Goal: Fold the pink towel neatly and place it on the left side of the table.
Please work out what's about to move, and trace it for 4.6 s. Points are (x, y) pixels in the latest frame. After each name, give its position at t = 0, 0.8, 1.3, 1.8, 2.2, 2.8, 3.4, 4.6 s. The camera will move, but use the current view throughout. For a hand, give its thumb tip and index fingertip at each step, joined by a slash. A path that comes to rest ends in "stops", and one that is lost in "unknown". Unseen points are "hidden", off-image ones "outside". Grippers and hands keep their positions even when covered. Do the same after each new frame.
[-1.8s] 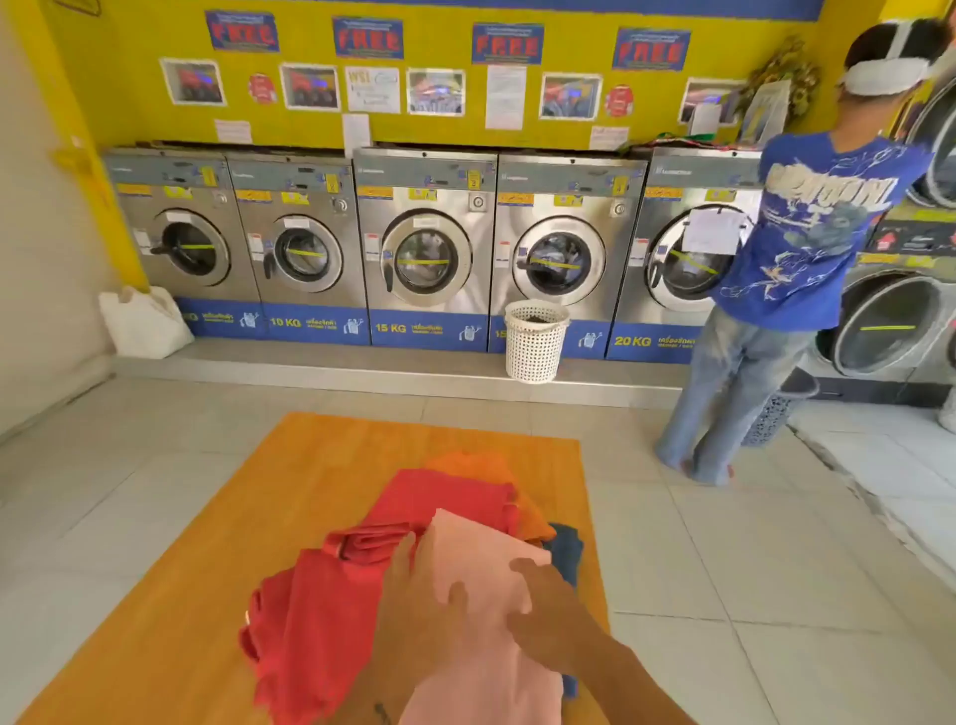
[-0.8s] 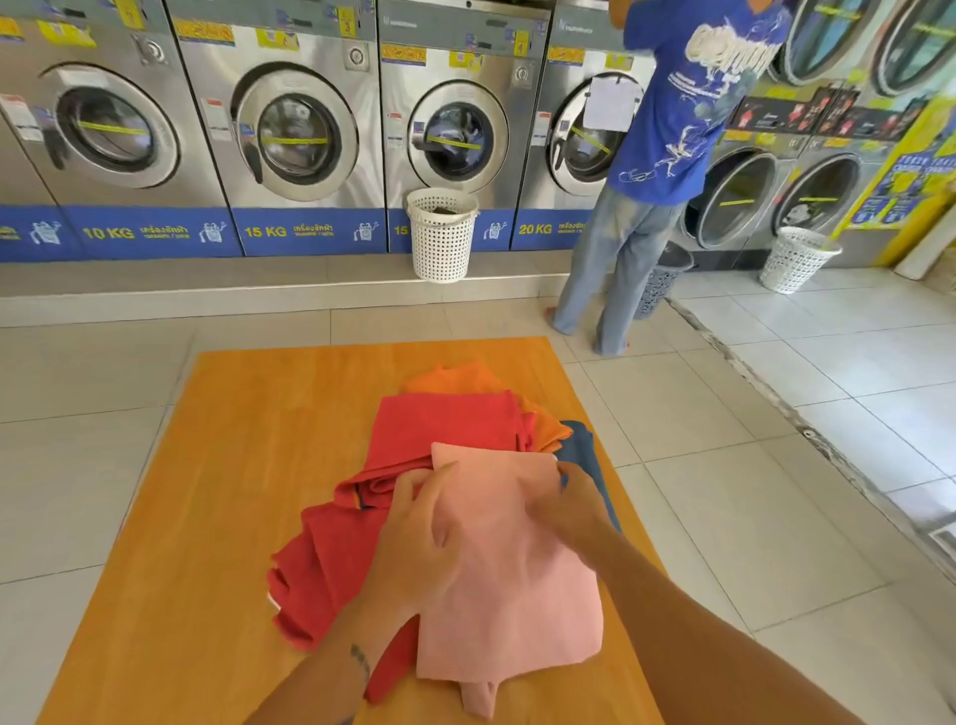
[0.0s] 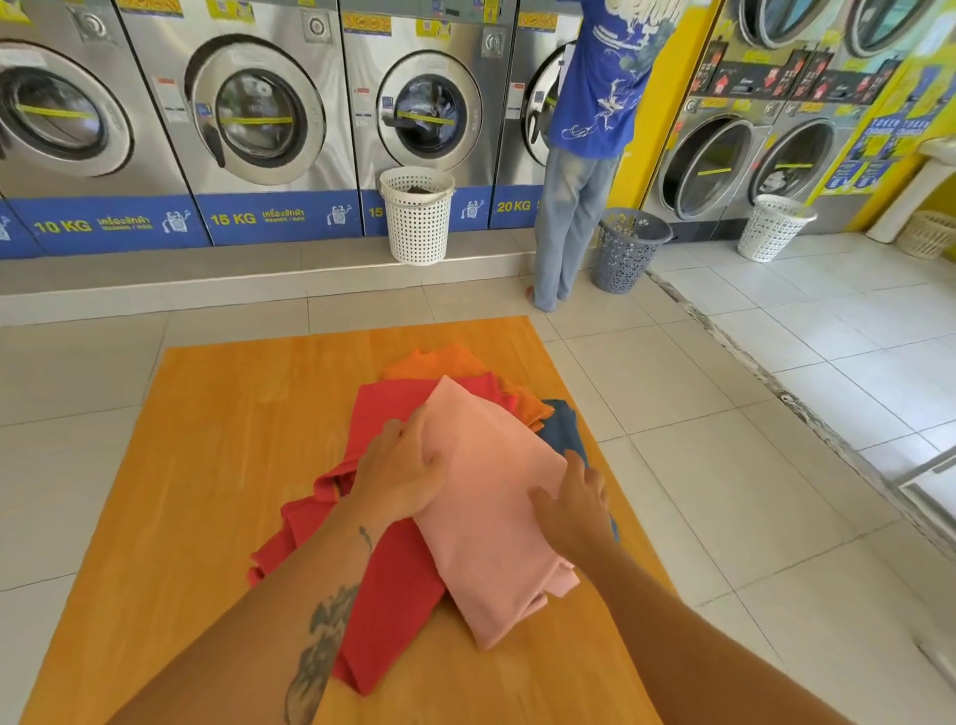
pink folded cloth: (490, 508) (425, 483) (412, 535) (421, 557) (417, 536) (421, 486) (430, 489) (240, 368)
left hand: (441, 453)/(426, 401) (349, 472)/(345, 411) (345, 490)/(348, 452) (351, 519)/(366, 481) (347, 504)/(363, 461) (353, 499)/(352, 457) (354, 497)/(357, 457) (185, 369)/(187, 343)
right hand: (535, 492)/(565, 458) (486, 448)/(494, 409) (480, 509)/(491, 516) (471, 553)/(498, 543) (476, 522)/(495, 497) (487, 483)/(508, 428) (506, 472)/(507, 423) (312, 364)/(304, 345)

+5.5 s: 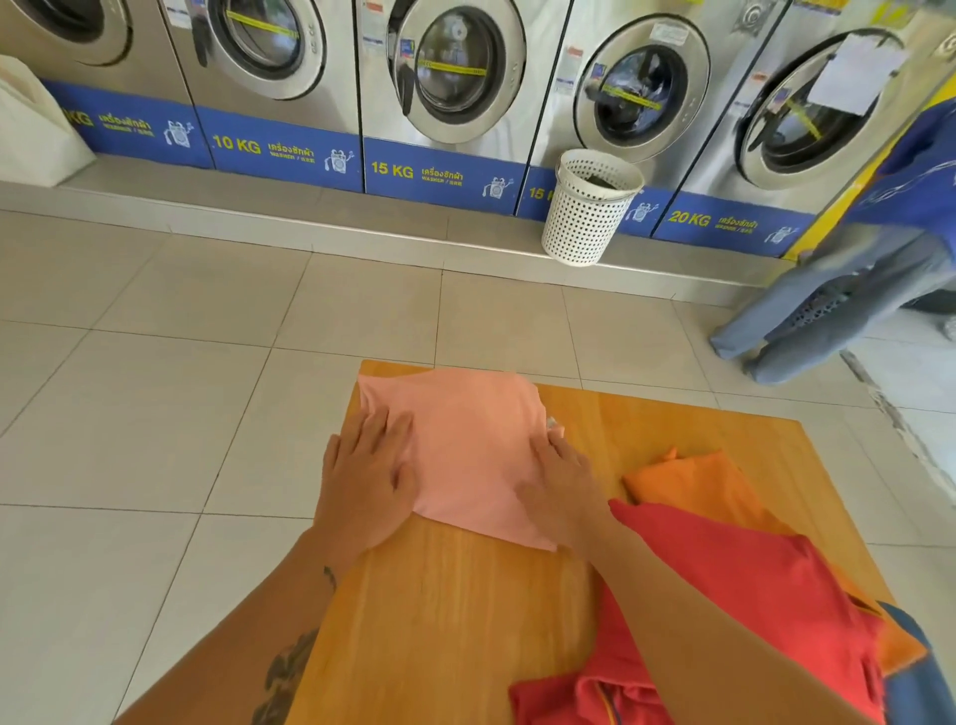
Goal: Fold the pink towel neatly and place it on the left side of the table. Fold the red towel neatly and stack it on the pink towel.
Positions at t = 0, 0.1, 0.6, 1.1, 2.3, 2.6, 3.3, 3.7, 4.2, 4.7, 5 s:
red folded cloth: (739, 605) (739, 605) (739, 605) (739, 605) (752, 638) (775, 658) (729, 685) (722, 673) (712, 689) (484, 565) (458, 571)
left hand: (407, 459)/(405, 413) (410, 455)/(413, 412) (514, 436)/(517, 398) (506, 445)/(514, 415) (652, 683)/(618, 630) (665, 713)/(690, 646) (667, 645)/(646, 621) (676, 645)/(648, 539) (617, 663)/(632, 554) (384, 532)/(362, 456) (408, 602)/(383, 522)
right hand: (523, 480)/(536, 433) (542, 461)/(556, 425) (544, 450)/(533, 453) (552, 423)/(544, 427) (722, 686)/(682, 612) outside/(789, 634) (827, 653)/(817, 607) (779, 654)/(830, 604) (777, 664)/(805, 619) (570, 570)/(597, 522) (544, 628)/(571, 558)

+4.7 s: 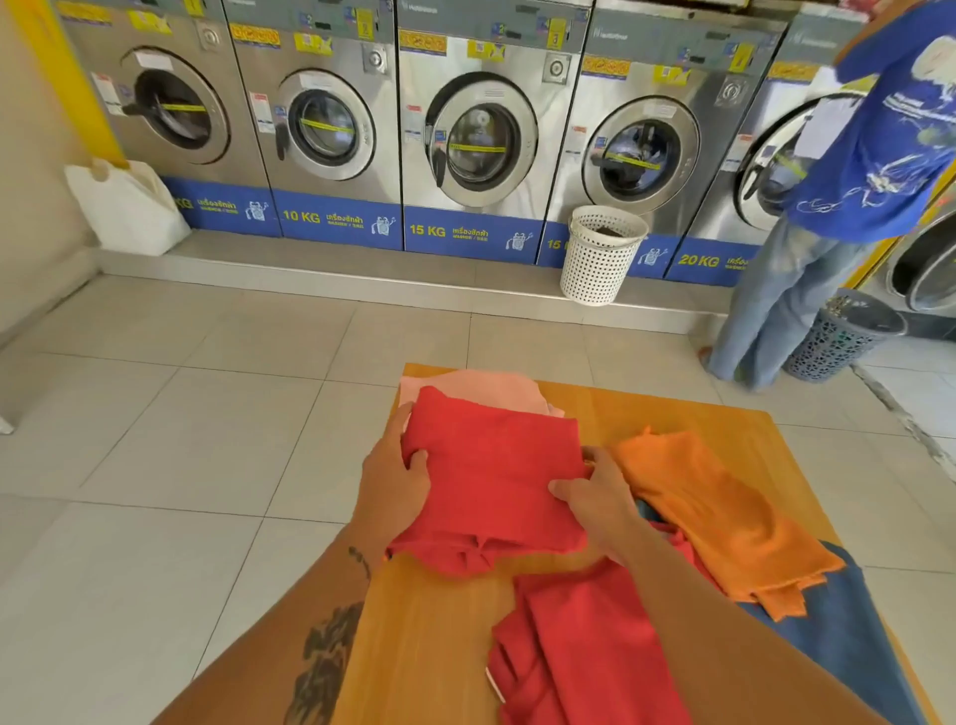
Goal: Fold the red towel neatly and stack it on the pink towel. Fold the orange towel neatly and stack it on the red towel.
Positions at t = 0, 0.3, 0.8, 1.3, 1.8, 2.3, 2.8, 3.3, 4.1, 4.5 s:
red folded cloth: (490, 478) (474, 496) (470, 479) stops
red folded cloth: (595, 643) (595, 643) (621, 684) (649, 704) outside (470, 632) (462, 628) (452, 596) stops
orange folded cloth: (720, 516) (720, 516) (720, 516) (720, 516) (720, 516) (720, 516) (720, 516) (712, 513) (708, 507) (792, 640)
left hand: (423, 449)/(409, 400) (438, 512)/(421, 461) (550, 615)/(551, 563) (583, 674)/(606, 600) (534, 666)/(546, 613) (440, 544)/(449, 516) (440, 644)/(446, 594) (592, 562)/(600, 515) (753, 584)/(748, 570) (725, 541)/(736, 519)
right hand: (550, 483)/(572, 454) (536, 533)/(558, 491) (645, 607)/(615, 570) (651, 625)/(648, 541) (668, 645)/(642, 616) (573, 608)/(574, 575) (553, 636)/(570, 547) (771, 589)/(785, 570) (776, 549)/(786, 534) (916, 704)/(902, 654)

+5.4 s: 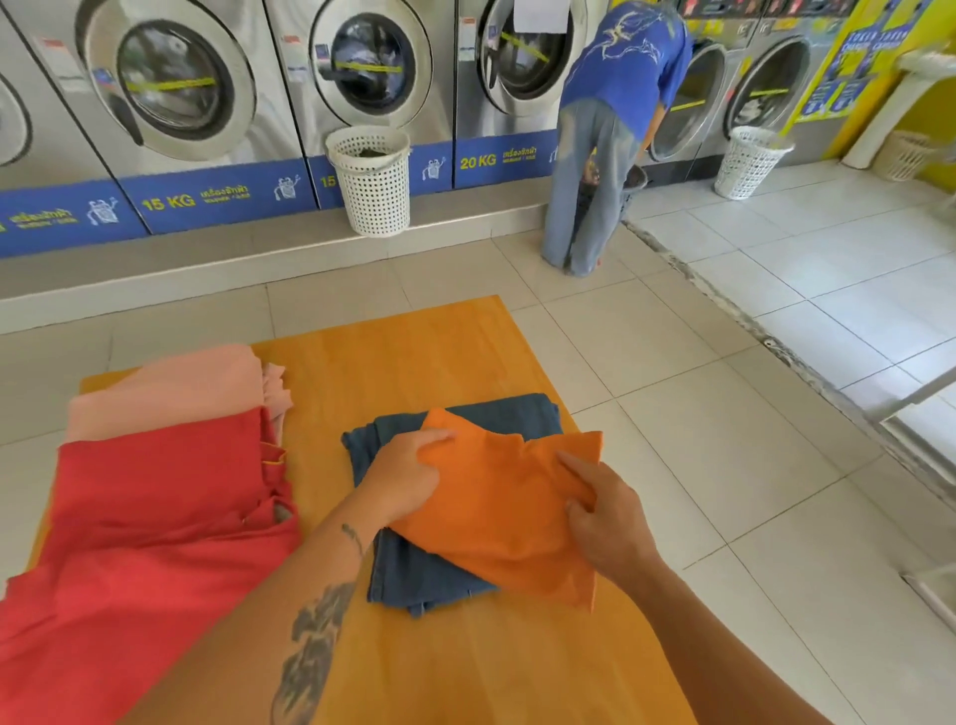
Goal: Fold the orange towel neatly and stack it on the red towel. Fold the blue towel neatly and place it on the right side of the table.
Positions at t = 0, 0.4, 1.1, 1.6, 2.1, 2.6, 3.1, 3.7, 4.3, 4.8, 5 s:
orange folded cloth: (500, 505) (394, 527) outside outside outside outside outside outside outside outside outside
blue folded denim cloth: (433, 546) (433, 546) (433, 546) (433, 546) (482, 495) (450, 396) (436, 368) stops
left hand: (428, 467)/(459, 430) (280, 533)/(291, 475) outside (184, 607)/(196, 547) (453, 519)/(409, 474) (410, 407)/(383, 374) (397, 388)/(375, 363) (269, 513)/(277, 478) outside/(20, 684) outside outside
right hand: (577, 504)/(562, 453) (471, 508)/(446, 456) (234, 706)/(205, 657) (432, 543)/(429, 491) (541, 506)/(549, 449) (491, 393)/(483, 349) (485, 367)/(485, 335) (442, 436)/(426, 404) (252, 604)/(273, 544) (213, 723)/(247, 599) (190, 707)/(208, 585)

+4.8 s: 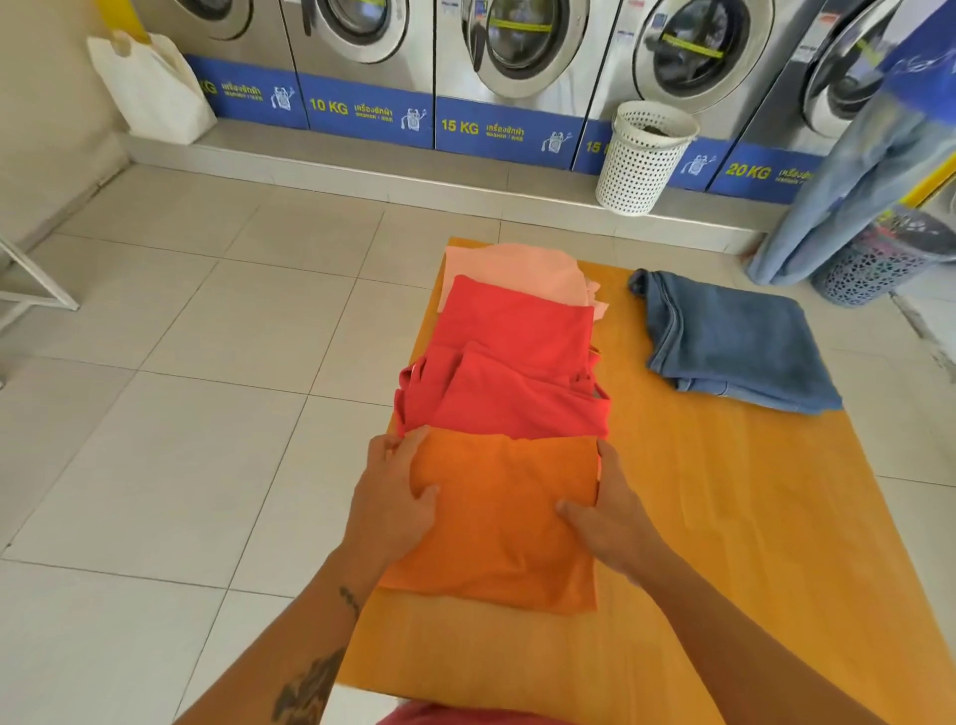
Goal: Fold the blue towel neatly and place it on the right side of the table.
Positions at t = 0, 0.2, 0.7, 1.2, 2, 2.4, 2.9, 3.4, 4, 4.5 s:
orange folded cloth: (497, 516) (498, 499) (503, 505) (523, 506) (539, 217) (526, 267) (524, 270) (529, 273) (565, 315) (565, 315)
left hand: (438, 480)/(423, 422) (433, 466)/(424, 410) (428, 482)/(384, 427) (456, 512)/(457, 449) (484, 197)/(493, 164) (474, 244)/(479, 221) (484, 262)/(475, 230) (480, 279)/(461, 235) (466, 293)/(447, 248) (463, 302)/(478, 262)
right hand: (559, 502)/(591, 436) (563, 480)/(594, 408) (576, 476)/(594, 398) (594, 499)/(568, 458) (603, 217)/(591, 187) (587, 269)/(569, 251) (566, 287)/(573, 252) (575, 273)/(585, 250) (571, 309)/(604, 296) (567, 326)/(600, 280)

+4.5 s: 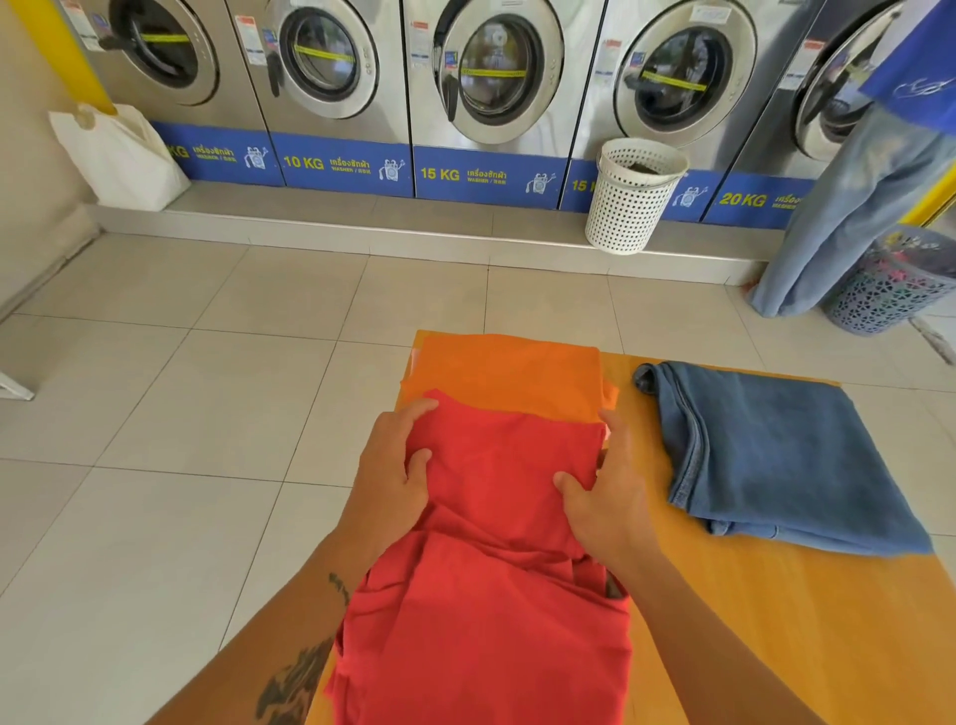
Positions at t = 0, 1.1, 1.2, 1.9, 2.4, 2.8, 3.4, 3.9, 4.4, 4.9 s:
red folded cloth: (505, 475) (504, 362) (501, 369) (442, 410) stops
red folded cloth: (485, 635) (485, 635) (485, 635) (491, 680) (547, 644) (554, 629) (504, 374) (510, 409) (503, 405) (503, 405)
left hand: (422, 448)/(437, 400) (457, 391)/(453, 358) (451, 403)/(450, 371) (432, 620)/(403, 545) (479, 613)/(459, 539) (457, 575)/(496, 531) (443, 337)/(462, 311) (445, 382)/(456, 350) (489, 368)/(494, 346) (491, 370)/(494, 346)
right hand: (560, 474)/(599, 409) (562, 395)/(567, 368) (562, 407)/(566, 377) (575, 638)/(596, 569) (609, 611)/(605, 545) (634, 604)/(610, 532) (566, 372)/(573, 335) (573, 417)/(581, 382) (516, 382)/(512, 350) (527, 361)/(540, 331)

